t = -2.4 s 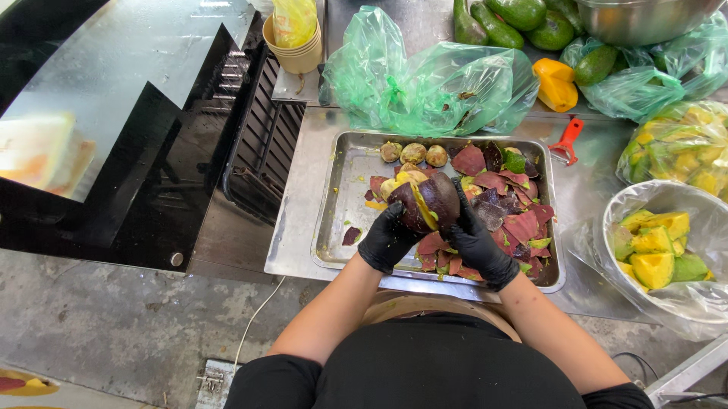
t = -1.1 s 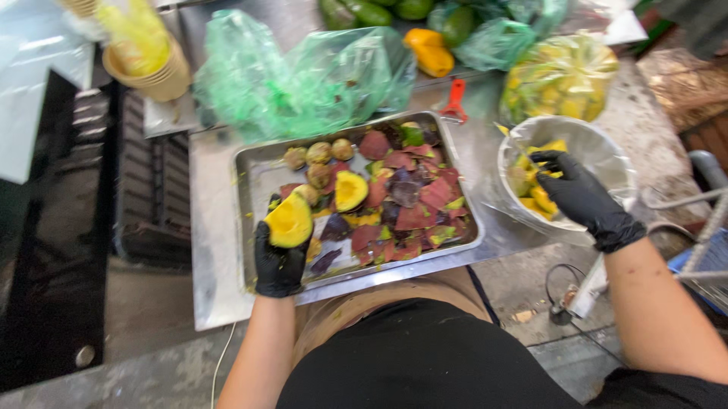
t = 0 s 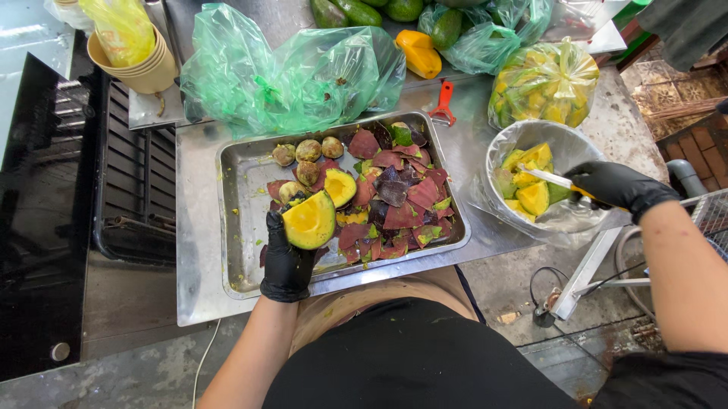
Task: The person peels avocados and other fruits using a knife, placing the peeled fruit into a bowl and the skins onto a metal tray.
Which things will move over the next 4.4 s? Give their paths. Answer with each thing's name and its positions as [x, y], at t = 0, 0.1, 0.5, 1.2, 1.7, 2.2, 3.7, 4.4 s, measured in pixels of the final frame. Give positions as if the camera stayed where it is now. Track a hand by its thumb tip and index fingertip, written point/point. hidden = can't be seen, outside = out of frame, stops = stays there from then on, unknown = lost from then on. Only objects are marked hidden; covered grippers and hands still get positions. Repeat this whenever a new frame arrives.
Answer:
yellow-handled knife: [563, 182] [573, 185] [563, 179] [353, 221] [348, 216] [355, 230] [347, 222] [355, 232]
avocado piece: [308, 220] [307, 222] [324, 219] [319, 195] [326, 202] [304, 216] [309, 226] [319, 213]
left hand: [272, 214]/[300, 198] [270, 216]/[300, 200] [286, 208]/[314, 196] [279, 203]/[300, 181] [276, 200]/[311, 182] [292, 212]/[303, 198] [290, 221]/[309, 204] [338, 230]/[331, 193]
right hand: [574, 183]/[562, 183] [589, 184]/[577, 187] [588, 179]/[586, 174] [370, 241]/[355, 218] [347, 220]/[340, 201] [342, 217]/[332, 204] [360, 228]/[347, 225] [363, 227]/[354, 238]

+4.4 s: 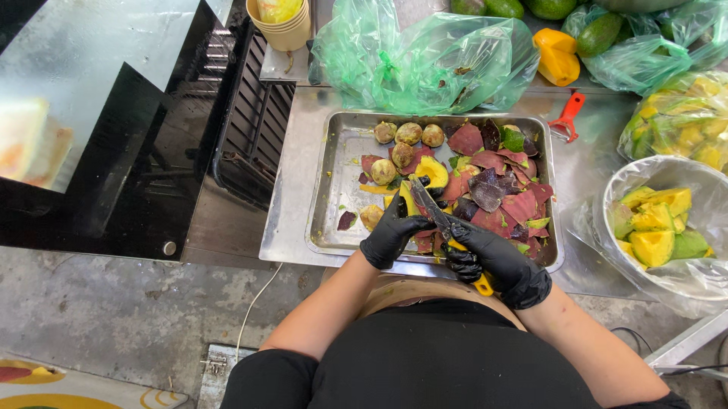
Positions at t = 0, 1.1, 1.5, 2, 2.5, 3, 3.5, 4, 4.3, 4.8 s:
yellow-handled knife: [444, 227] [448, 225] [448, 224] [446, 228] [471, 201] [437, 225] [433, 216] [444, 206] [457, 211] [516, 199]
left hand: [426, 221]/[428, 183] [424, 210]/[425, 168] [419, 208]/[429, 173] [422, 206]/[416, 178] [440, 221]/[419, 178] [444, 213]/[406, 174] [445, 221]/[407, 176] [428, 203]/[415, 174] [413, 199]/[425, 185] [407, 183]/[420, 162]
right hand: [454, 225]/[441, 234] [461, 228]/[439, 217] [460, 232]/[444, 222] [461, 244]/[447, 228] [475, 215]/[475, 189] [447, 242]/[440, 212] [439, 230]/[432, 199] [453, 222]/[443, 207] [463, 217]/[449, 205] [516, 211]/[510, 194]

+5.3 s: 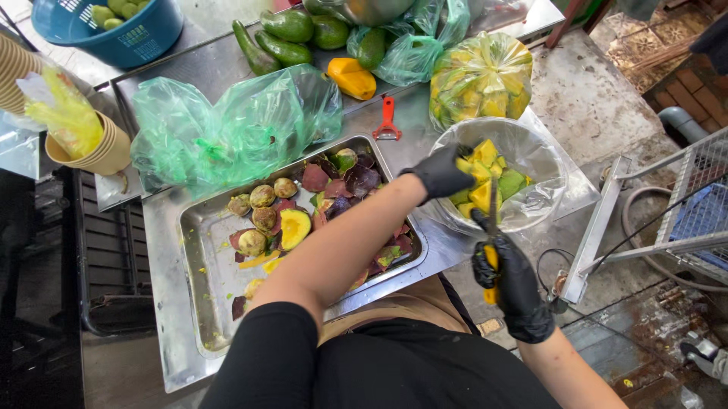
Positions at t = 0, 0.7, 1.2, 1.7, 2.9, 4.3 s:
yellow-handled knife: [493, 233] [368, 226] [358, 250] [347, 255] [515, 156] [534, 159]
avocado piece: [462, 166] [441, 182] stops
avocado piece: hidden [281, 274] [284, 266] [292, 260] [310, 279] [316, 247]
left hand: [470, 176]/[470, 149] [254, 269]/[242, 257] [295, 292]/[271, 256] [281, 271]/[277, 256] [308, 282]/[317, 268] [307, 249]/[314, 238]
right hand: [494, 238]/[471, 216] [378, 238]/[369, 225] [363, 253]/[352, 236] [357, 260]/[348, 244] [520, 154]/[524, 158] [539, 178]/[520, 161]

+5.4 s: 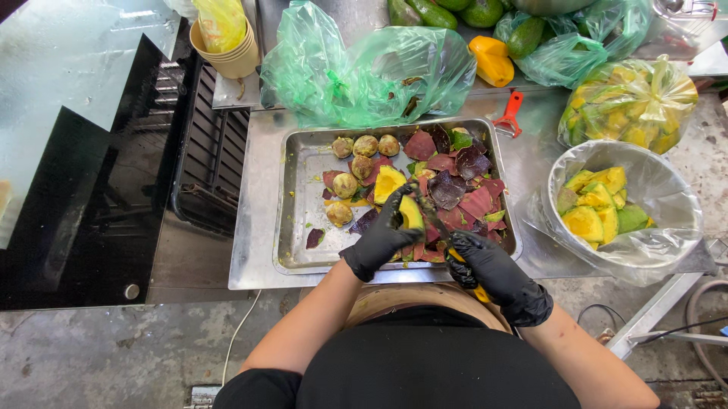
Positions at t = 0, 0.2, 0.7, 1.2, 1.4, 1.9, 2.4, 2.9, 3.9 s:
yellow-handled knife: [446, 237] [440, 236] [475, 196] [593, 257] [675, 300] [539, 238] [512, 245] [476, 235] [465, 200]
avocado piece: [411, 214] [407, 215] [378, 212] [562, 171] [619, 183] [584, 179] stops
avocado piece: [389, 183] [389, 183] [389, 183] [389, 183] [389, 183] [389, 183] [397, 185] [402, 169] [405, 179]
left hand: [419, 222]/[419, 191] [423, 238]/[423, 196] [372, 223]/[394, 192] [553, 197]/[566, 161] [621, 195]/[613, 144] [383, 176]/[370, 165] [382, 211]/[398, 166] [402, 198]/[409, 152] [407, 207]/[406, 143]
right hand: [458, 237]/[453, 255] [451, 236]/[445, 252] [482, 196]/[483, 221] [602, 261]/[584, 250] [685, 305]/[654, 265] [555, 234]/[524, 242] [524, 245]/[505, 253] [488, 241]/[470, 223] [459, 205]/[451, 187]

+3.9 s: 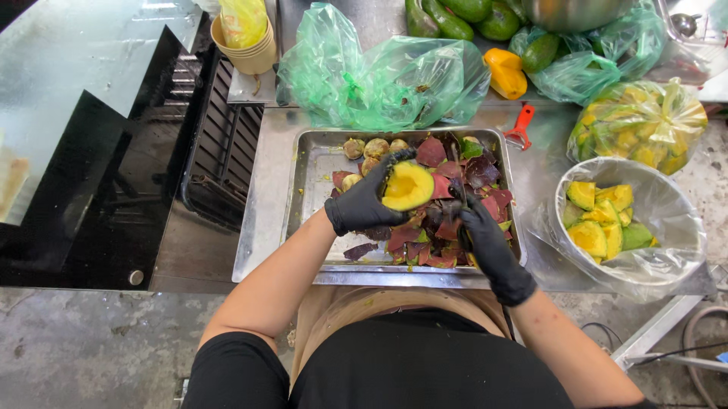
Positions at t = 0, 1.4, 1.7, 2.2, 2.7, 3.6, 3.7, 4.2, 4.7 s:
yellow-handled knife: [465, 210] [457, 207] [452, 228] [454, 235] [444, 225] [452, 231] [457, 229] [447, 229] [439, 224]
avocado piece: [407, 186] [421, 218] [423, 231] [416, 212] [411, 207] [415, 210] [417, 212] [413, 211] [408, 211]
avocado piece: hidden [444, 205] [461, 208] stops
left hand: [408, 214]/[409, 151] [409, 215]/[431, 191] [415, 232]/[428, 217] [411, 209]/[418, 202] [406, 207]/[402, 190] [421, 219]/[419, 192] [423, 219]/[418, 187] [417, 209]/[412, 190] [425, 223]/[405, 190]
right hand: [459, 215]/[452, 196] [445, 229]/[442, 203] [462, 226]/[456, 241] [460, 247]/[451, 225] [445, 238]/[439, 212] [463, 226]/[461, 250] [464, 225]/[462, 250] [452, 238]/[442, 214] [448, 245]/[438, 222]

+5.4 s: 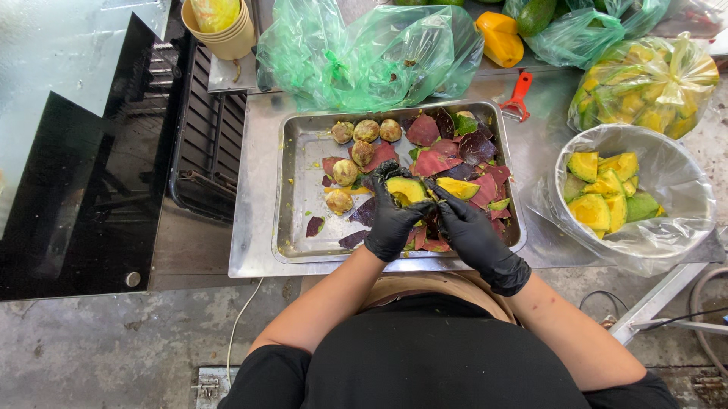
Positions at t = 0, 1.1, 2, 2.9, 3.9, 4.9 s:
yellow-handled knife: [436, 201] [468, 159] [421, 212] [425, 192] [510, 206] [620, 187]
avocado piece: [406, 191] [392, 181] [391, 185] [399, 189] [446, 160] hidden
left hand: [426, 202]/[401, 169] [391, 178]/[399, 170] [374, 162]/[409, 158] [385, 163]/[413, 170] [448, 150]/[469, 136] [580, 112]/[666, 134]
right hand: [440, 209]/[430, 190] [468, 155]/[457, 165] [433, 222]/[420, 191] [434, 202]/[422, 187] [518, 189]/[492, 188] [612, 219]/[629, 187]

